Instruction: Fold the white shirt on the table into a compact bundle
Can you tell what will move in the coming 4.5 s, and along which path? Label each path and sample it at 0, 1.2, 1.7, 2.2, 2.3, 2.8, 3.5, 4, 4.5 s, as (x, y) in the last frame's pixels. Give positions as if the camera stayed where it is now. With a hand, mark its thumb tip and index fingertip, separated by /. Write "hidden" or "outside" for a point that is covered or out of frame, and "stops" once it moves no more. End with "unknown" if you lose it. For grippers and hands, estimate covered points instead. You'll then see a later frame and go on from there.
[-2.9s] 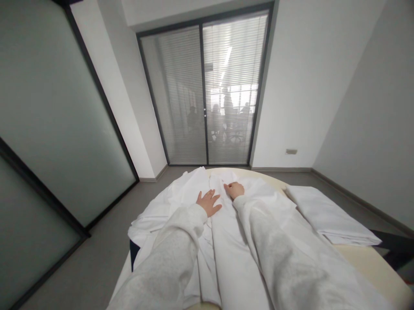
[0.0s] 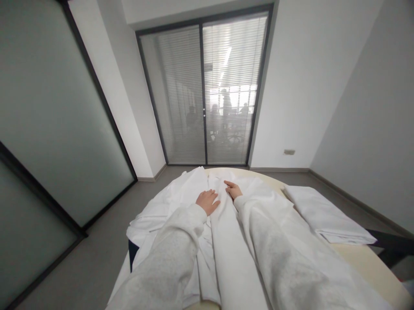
white shirt: (228, 232) (231, 231) (238, 232) (231, 232) (229, 231) (229, 232) (230, 234) stops
left hand: (219, 202)/(218, 195) (210, 196)/(215, 187) (208, 197)/(212, 192) (208, 197)/(213, 192) (208, 197)/(212, 191) (209, 198)/(213, 195) (210, 197)/(210, 190) (211, 197)/(209, 189) (206, 192)/(208, 190)

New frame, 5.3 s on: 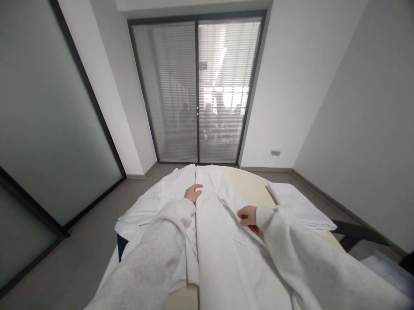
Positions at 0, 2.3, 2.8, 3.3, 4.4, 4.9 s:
white shirt: (221, 226) (226, 223) (224, 220) (223, 220) (226, 221) (228, 236)
left hand: (200, 192)/(202, 186) (209, 198)/(212, 192) (203, 193)/(205, 190) (204, 194)/(205, 191) (207, 194)/(209, 190) (241, 237)/(250, 226)
right hand: (239, 227)/(244, 220) (248, 199)/(250, 194) (245, 228)/(255, 228) (240, 241)/(246, 234) (261, 209)/(251, 209) (264, 203)/(250, 200)

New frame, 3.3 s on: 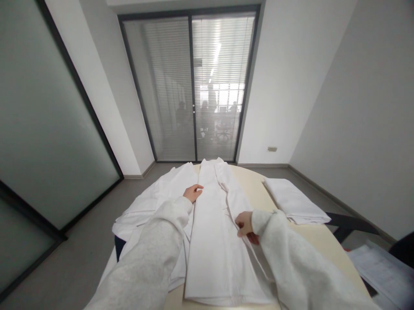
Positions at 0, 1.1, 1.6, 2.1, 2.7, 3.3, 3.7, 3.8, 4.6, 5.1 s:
white shirt: (220, 217) (223, 217) (225, 232) (224, 222) (220, 221) (219, 225) (217, 227) (217, 226) (218, 226) (226, 223)
left hand: (201, 191)/(202, 189) (204, 192)/(206, 187) (238, 232)/(246, 222) (237, 205)/(239, 200) (226, 210)/(229, 198) (234, 223)/(236, 218) (236, 228)/(234, 226) (237, 228)/(235, 227) (237, 228)/(234, 227) (225, 228)/(227, 231)
right hand: (236, 236)/(242, 229) (256, 204)/(247, 205) (259, 198)/(246, 196) (250, 205)/(243, 207) (222, 231)/(230, 231) (223, 199)/(222, 189) (219, 200)/(220, 189) (218, 199)/(219, 188) (229, 211)/(223, 203) (241, 220)/(239, 223)

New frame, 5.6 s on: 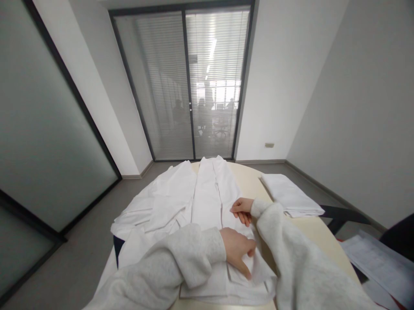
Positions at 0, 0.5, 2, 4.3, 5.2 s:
white shirt: (221, 216) (221, 215) (221, 207) (221, 225) (222, 223)
left hand: (255, 282)/(251, 257) (249, 275)/(246, 268) (247, 254)/(260, 242) (223, 212)/(232, 205) (204, 210)/(198, 207)
right hand: (229, 210)/(236, 216) (232, 197)/(233, 199) (244, 210)/(241, 206) unknown

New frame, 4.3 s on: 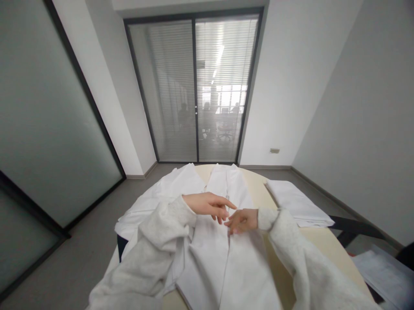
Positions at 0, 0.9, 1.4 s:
left hand: (229, 217)/(237, 210) (208, 214)/(202, 210) (214, 238)/(208, 231)

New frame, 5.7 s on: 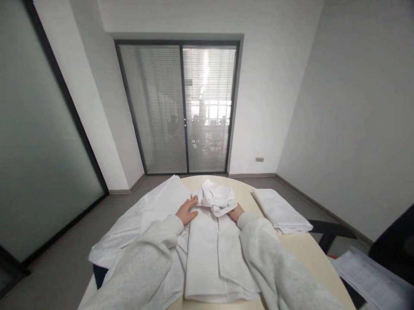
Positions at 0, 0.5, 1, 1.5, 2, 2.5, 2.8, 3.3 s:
white shirt: (216, 234) (216, 238) (221, 244) (220, 243) (221, 256) (221, 249) stops
left hand: (197, 214)/(200, 203) (198, 212)/(199, 209) (194, 215)/(196, 217) (195, 204)/(194, 199) (197, 206)/(198, 200) (192, 201)/(197, 199) (190, 197)/(191, 191) (190, 199)/(195, 194)
right hand: (225, 209)/(222, 203) (229, 209)/(231, 193) (237, 214)/(233, 209) (229, 206)/(230, 204) (237, 227)/(232, 220) (231, 200)/(232, 202) (229, 200)/(229, 201) (232, 200)/(232, 200)

